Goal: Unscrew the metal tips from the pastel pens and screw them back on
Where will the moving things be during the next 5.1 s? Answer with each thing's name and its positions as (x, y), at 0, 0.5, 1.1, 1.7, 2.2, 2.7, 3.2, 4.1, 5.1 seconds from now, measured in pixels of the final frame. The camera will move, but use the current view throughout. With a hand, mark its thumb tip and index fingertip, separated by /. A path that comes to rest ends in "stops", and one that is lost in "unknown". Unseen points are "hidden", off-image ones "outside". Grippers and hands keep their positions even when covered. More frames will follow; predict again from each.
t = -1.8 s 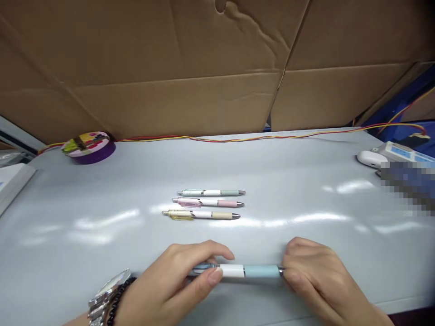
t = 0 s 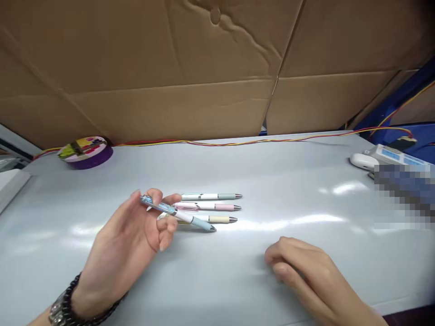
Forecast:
pastel blue pen: (179, 215) (172, 228) (172, 233) (173, 224) (216, 213) (219, 219) (214, 223) (209, 223) (204, 208)
pastel yellow pen: (203, 218) (203, 218) (203, 218) (203, 218) (203, 204) (201, 205) (211, 215) (208, 213) (203, 203)
pastel pink pen: (206, 206) (206, 206) (206, 206) (206, 206) (205, 197) (203, 197) (215, 200) (213, 198) (214, 192)
pastel green pen: (209, 197) (209, 197) (209, 197) (209, 197) (209, 197) (205, 190) (216, 192) (211, 191) (196, 188)
left hand: (155, 191)/(159, 203) (142, 201)/(136, 224) (142, 209)/(136, 239) (144, 196)/(158, 230) (192, 228)/(202, 221) (196, 221)/(192, 187) (203, 228)/(203, 195) (186, 222)/(193, 191) (188, 211)/(194, 201)
right hand: (274, 261)/(274, 276) (273, 261)/(272, 275) (272, 262)/(273, 277) (272, 262)/(272, 277) (271, 264)/(274, 280) (269, 258)/(259, 248) (256, 262)/(246, 225) stops

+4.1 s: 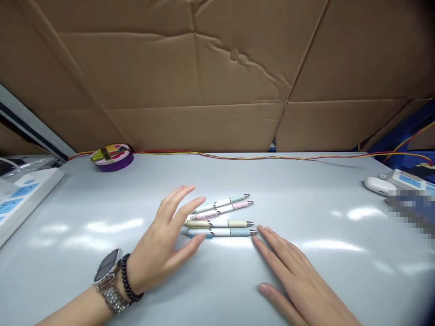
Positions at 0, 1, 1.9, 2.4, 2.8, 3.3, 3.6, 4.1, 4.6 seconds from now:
pastel blue pen: (219, 233) (213, 218) (233, 289) (226, 275) (227, 281) (225, 273) (224, 273) (227, 277) (222, 298)
pastel yellow pen: (218, 224) (213, 214) stops
pastel green pen: (222, 203) (206, 198) stops
metal pen tip: hidden hidden (285, 290) (275, 281) (278, 282) (284, 272) (288, 276) (286, 279) (271, 302)
left hand: (197, 230)/(206, 201) (198, 219)/(204, 211) (222, 298)/(210, 289) (214, 270)/(205, 282) (213, 274)/(200, 288) (211, 266)/(198, 283) (210, 267)/(199, 282) (217, 277)/(210, 280) (223, 301)/(257, 297)

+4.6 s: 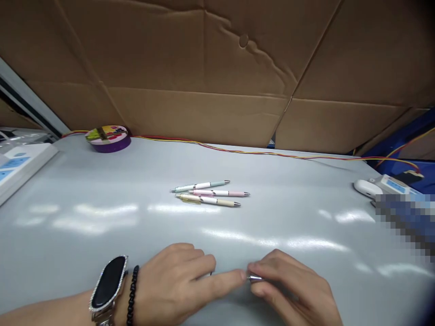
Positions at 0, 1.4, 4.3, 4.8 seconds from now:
pastel blue pen: (209, 274) (210, 253) (193, 215) (193, 215)
pastel yellow pen: (209, 200) (209, 200) (227, 277) (226, 275)
metal pen tip: (255, 279) (277, 231) stops
left hand: (210, 278)/(242, 275) (211, 260)/(217, 252) (233, 288)/(219, 281) (229, 277)/(218, 279)
right hand: (253, 286)/(247, 277) (267, 256)/(261, 235) unknown

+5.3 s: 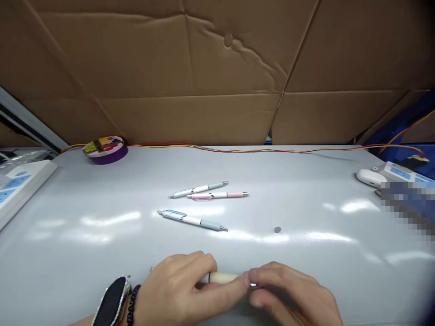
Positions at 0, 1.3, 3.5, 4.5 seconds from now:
pastel yellow pen: (212, 277) (184, 232) stops
pastel pink pen: (218, 196) (218, 196) (225, 287) (226, 283)
left hand: (219, 280)/(246, 279) (198, 247)/(208, 246) (221, 291)/(229, 278) (219, 291)/(233, 278)

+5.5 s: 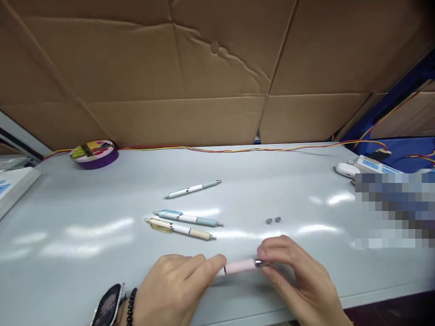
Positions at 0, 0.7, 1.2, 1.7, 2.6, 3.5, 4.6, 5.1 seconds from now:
pastel pink pen: (222, 269) (221, 270) (222, 280) (223, 280) (208, 280) (201, 283) (182, 232) (182, 232)
pastel green pen: (194, 189) (194, 189) (194, 189) (194, 189) (194, 189) (194, 189) (256, 264) (242, 288)
metal pen tip: (262, 263) (265, 263) (276, 275) (270, 278) (256, 280) (256, 210) (256, 205) (256, 205)
left hand: (207, 274)/(227, 265) (207, 275)/(227, 265) (213, 283)/(230, 274) (214, 280)/(231, 271) (215, 289)/(242, 277) (203, 296)/(218, 284) outside (232, 311)/(237, 283)
right hand: (265, 271)/(258, 256) (274, 269)/(271, 271) (282, 279)/(284, 282) (277, 280)/(282, 284) (263, 285)/(266, 293) (259, 209)/(253, 214) (304, 235)/(304, 256) unknown

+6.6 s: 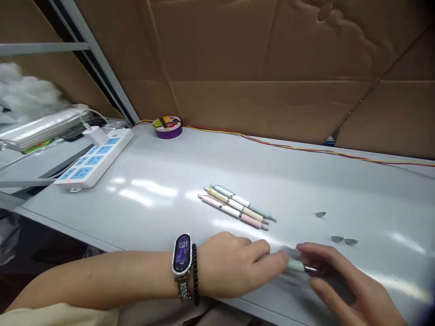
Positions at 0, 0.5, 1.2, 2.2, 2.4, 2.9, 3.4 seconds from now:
pastel green pen: (290, 264) (290, 265) (263, 262) (246, 227) stops
metal pen tip: (310, 269) (308, 270) (317, 283) (398, 253) (364, 242) (360, 238) hidden
left hand: (267, 267)/(284, 258) (263, 262)/(284, 258) (263, 263)/(305, 272) (239, 225)/(256, 224) (242, 221)/(256, 219) (248, 230)/(259, 224) (248, 226)/(250, 222)
right hand: (304, 272)/(299, 259) (304, 264)/(307, 275) (316, 286)/(315, 278) (402, 259)/(395, 254) (369, 250)/(359, 248) (366, 249)/(350, 232) (376, 247)/(357, 221)

